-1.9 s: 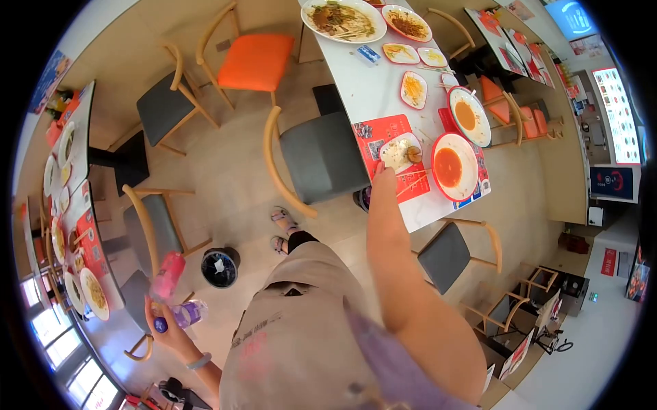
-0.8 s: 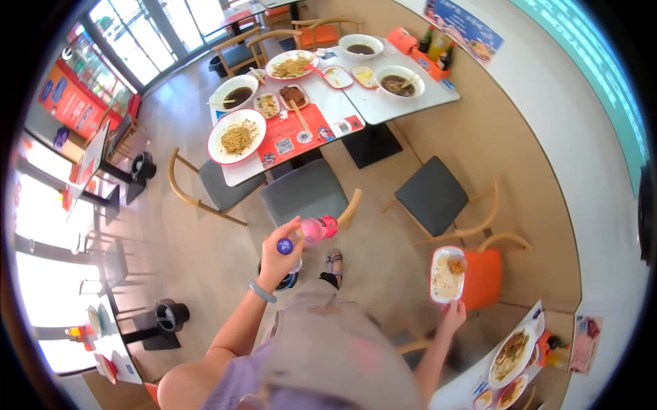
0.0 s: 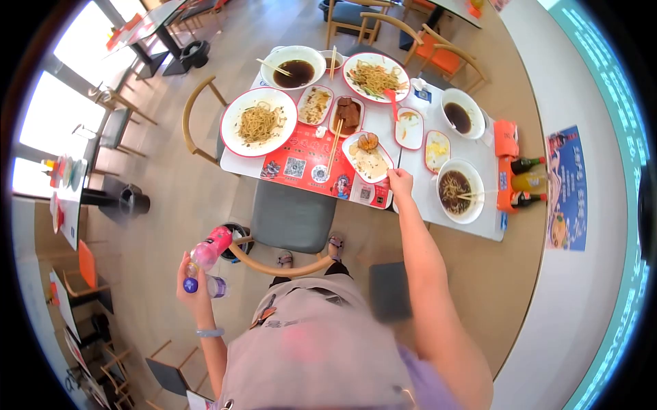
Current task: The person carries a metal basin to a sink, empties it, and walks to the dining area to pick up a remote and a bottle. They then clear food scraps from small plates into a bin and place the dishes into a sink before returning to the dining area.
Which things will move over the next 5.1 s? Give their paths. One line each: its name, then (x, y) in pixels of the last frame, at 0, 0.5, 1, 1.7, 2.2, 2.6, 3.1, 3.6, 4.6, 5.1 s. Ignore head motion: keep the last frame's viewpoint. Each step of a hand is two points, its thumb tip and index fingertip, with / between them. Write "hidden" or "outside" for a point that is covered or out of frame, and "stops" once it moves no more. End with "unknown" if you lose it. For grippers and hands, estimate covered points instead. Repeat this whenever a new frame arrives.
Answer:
pink-label plastic bottle: (210, 249) (223, 260) (224, 253) (229, 246) (228, 250) (236, 242) (243, 225) (239, 228) (220, 262) (219, 249)
purple-label bottle with blue cap: (208, 286) (233, 300) (234, 292) (236, 288) (232, 292) (238, 285) (242, 267) (240, 272) (236, 298) (226, 288)
small red-rimmed plate with sauce smears: (368, 157) (361, 143) (366, 145) (372, 152) (378, 151) (374, 154) (438, 178) (472, 132) (462, 126) (462, 126)
small red-rimmed plate of brown braised slices: (347, 115) (347, 115) (347, 115) (347, 115) (347, 115) (347, 115) (347, 115) (347, 115) (347, 117) (366, 140)
round piece of braised egg: (368, 142) (352, 129) (352, 125) (352, 125) (352, 125) (352, 125) (352, 125) (352, 125) (346, 129) (357, 149)
left hand: (200, 269)/(189, 255) (216, 286)/(202, 274) (219, 277)/(204, 266) (220, 272)/(205, 259) (218, 276)/(203, 263) (221, 268)/(208, 254) (226, 251)/(215, 234) (226, 256)/(212, 239) (215, 289)/(199, 279) (212, 276)/(197, 266)
right hand: (389, 168)/(387, 171) (384, 139)/(384, 144) (388, 139)/(389, 144) (395, 152)/(396, 158) (398, 156)/(397, 162) (395, 160)/(393, 167) (458, 194)/(456, 197) (483, 132)/(481, 138) (362, 114)/(365, 118) (381, 146)/(381, 150)

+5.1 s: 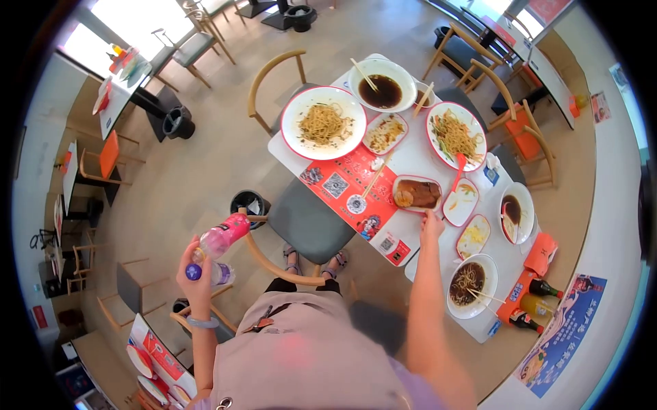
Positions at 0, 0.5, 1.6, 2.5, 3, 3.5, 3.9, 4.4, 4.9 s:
pink-label plastic bottle: (225, 235) (176, 242) (82, 268) (70, 295) (79, 323) (82, 340) (85, 350) (69, 339) (65, 331)
purple-label bottle with blue cap: (215, 274) (171, 274) (87, 279) (72, 297) (79, 322) (82, 338) (84, 348) (71, 342) (66, 334)
small red-rimmed plate of brown braised slices: (417, 194) (384, 221) (102, 168) (68, 238) (68, 280) (68, 299) (68, 311) (64, 312) (61, 313)
round piece of braised egg: (403, 199) (368, 232) (103, 176) hidden hidden hidden (69, 311) (65, 313) (62, 314)
left hand: (207, 256)/(198, 240) (167, 258)/(159, 246) (84, 276)/(82, 277) (71, 296)/(71, 301) (79, 323)/(80, 327) unknown
right hand: (427, 206)/(426, 209) (409, 231)/(407, 237) (105, 158)/(105, 159) (64, 232)/(65, 232) (65, 279)/(67, 276) unknown

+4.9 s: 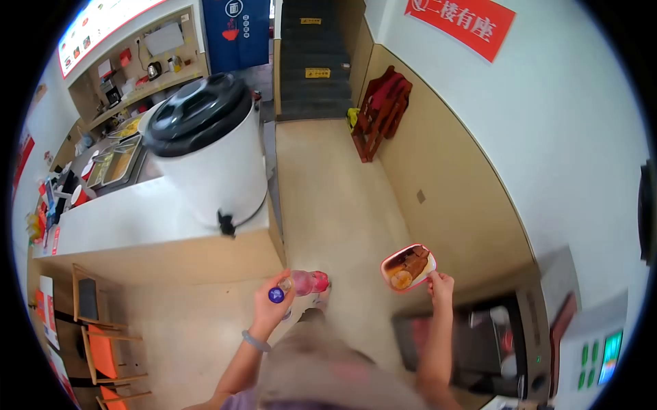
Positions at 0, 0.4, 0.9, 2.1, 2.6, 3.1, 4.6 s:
pink-label plastic bottle: (308, 282) (328, 124) (286, 59) (241, 20) (235, 19) (242, 19) (262, 5)
purple-label bottle with blue cap: (280, 302) (315, 138) (285, 66) (235, 24) (234, 21) (238, 20) (259, 5)
small red-rimmed plate of brown braised slices: (409, 268) (386, 139) (324, 79) (248, 47) (255, 36) (260, 29) (283, 10)
round piece of braised egg: (401, 279) (384, 149) (325, 85) (247, 49) (254, 38) (259, 31) (282, 12)
blue printed doorway curtain: (236, 33) (236, 33) (236, 33) (220, 22) (217, 25) hidden hidden
left hand: (293, 286)/(288, 271) (318, 129)/(313, 121) (281, 61)/(275, 59) (239, 19)/(236, 18) (230, 18)/(228, 17) (237, 18)/(235, 18) (258, 4)/(257, 4)
right hand: (430, 270)/(429, 274) (403, 138)/(404, 141) (335, 76)/(336, 77) (256, 44)/(256, 45) (261, 35)/(261, 36) (265, 25)/(265, 26) (287, 9)/(286, 10)

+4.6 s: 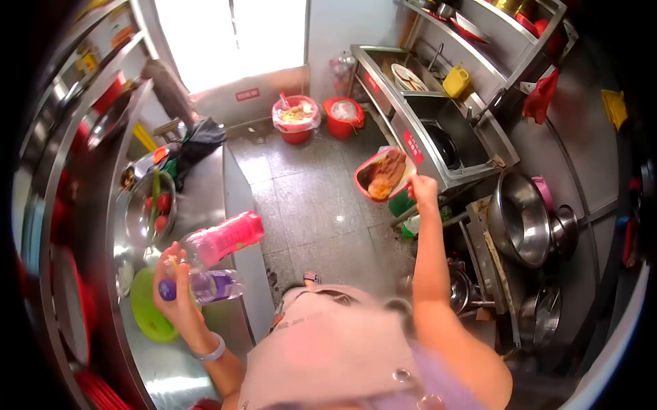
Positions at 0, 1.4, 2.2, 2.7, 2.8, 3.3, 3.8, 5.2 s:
pink-label plastic bottle: (220, 241) (334, 21) (345, 19) (366, 18) (369, 18) (392, 11) (414, 15) (385, 0)
purple-label bottle with blue cap: (206, 287) (328, 23) (335, 19) (352, 17) (355, 17) (379, 5) (416, 10) outside
small red-rimmed plate of brown braised slices: (385, 174) (430, 84) (416, 50) (430, 21) (431, 20) (438, 25) (440, 26) (437, 17)
round piece of braised egg: (380, 189) (422, 84) (411, 53) (428, 25) (430, 23) (434, 26) (434, 26) (430, 16)
small red-rimmed plate with crumbs and yellow residue: hidden (435, 15) (435, 15) (435, 15) (435, 15) (435, 15) (435, 15) outside
dark food scraps: hidden (435, 13) (435, 13) (435, 13) (435, 13) (435, 13) (435, 13) outside
left hand: (181, 267)/(169, 250) (323, 11)/(317, 11) (333, 11)/(330, 10) (353, 12)/(354, 10) (357, 11)/(358, 10) (391, 3)/(392, 4) (420, 11)/(420, 10) (386, 3)/outside
right hand: (411, 174)/(409, 181) (438, 85)/(438, 85) (429, 49)/(427, 50) (441, 20)/(441, 21) (442, 20)/(442, 21) (448, 24)/(447, 25) (450, 26)/(448, 28) (446, 19)/(445, 21)

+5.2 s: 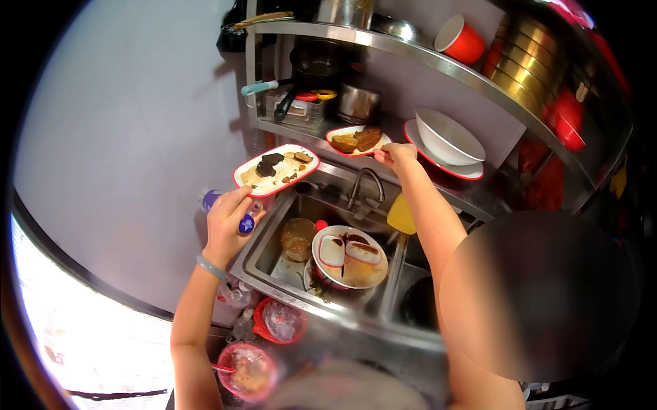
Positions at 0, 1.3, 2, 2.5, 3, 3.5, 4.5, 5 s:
pink-label plastic bottle: (257, 209) (278, 228) (292, 233) (294, 233) (282, 238) (284, 245) (257, 297) (244, 210)
purple-label bottle with blue cap: (219, 205) (230, 220) (241, 219) (243, 220) (238, 225) (244, 217) (239, 306) (196, 268)
small red-rimmed plate with crumbs and yellow residue: (276, 170) (296, 187) (307, 198) (309, 196) (299, 199) (301, 216) (354, 263) (354, 263)
dark food scraps: (270, 164) (290, 180) (304, 186) (339, 119) (351, 129) hidden hidden hidden
left hand: (261, 212)/(249, 197) (280, 231)/(271, 218) (293, 235)/(288, 222) (292, 236)/(286, 222) (283, 238)/(277, 224) (285, 239)/(280, 226) (243, 293)/(234, 284) (186, 263)/(186, 265)
right hand: (385, 141)/(383, 145) (349, 126)/(353, 122) (312, 192)/(294, 178) (342, 125)/(337, 116) (352, 121)/(341, 119) (335, 196)/(335, 201) (260, 297)/(242, 273) (234, 210)/(231, 192)

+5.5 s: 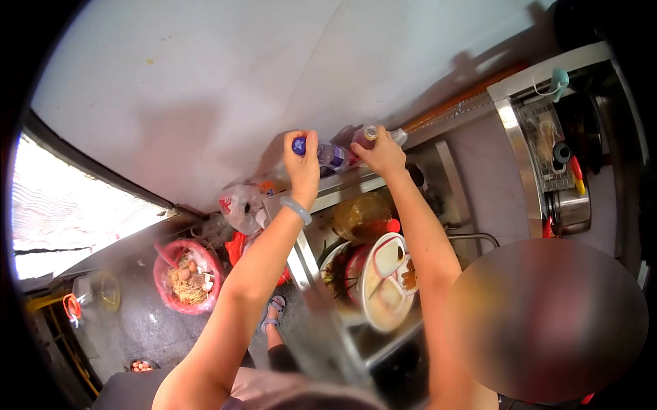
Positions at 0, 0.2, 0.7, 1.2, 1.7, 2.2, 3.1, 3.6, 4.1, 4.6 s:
pink-label plastic bottle: (364, 140) (361, 148) (352, 153) hidden hidden hidden hidden hidden hidden hidden
left hand: (314, 130)/(308, 134) (339, 140)/(330, 137) (327, 167)/(324, 153) (299, 323)/(300, 323) outside outside outside outside outside outside
right hand: (357, 151)/(371, 126) (362, 156)/(369, 133) (408, 192)/(417, 177) outside outside outside outside outside outside outside

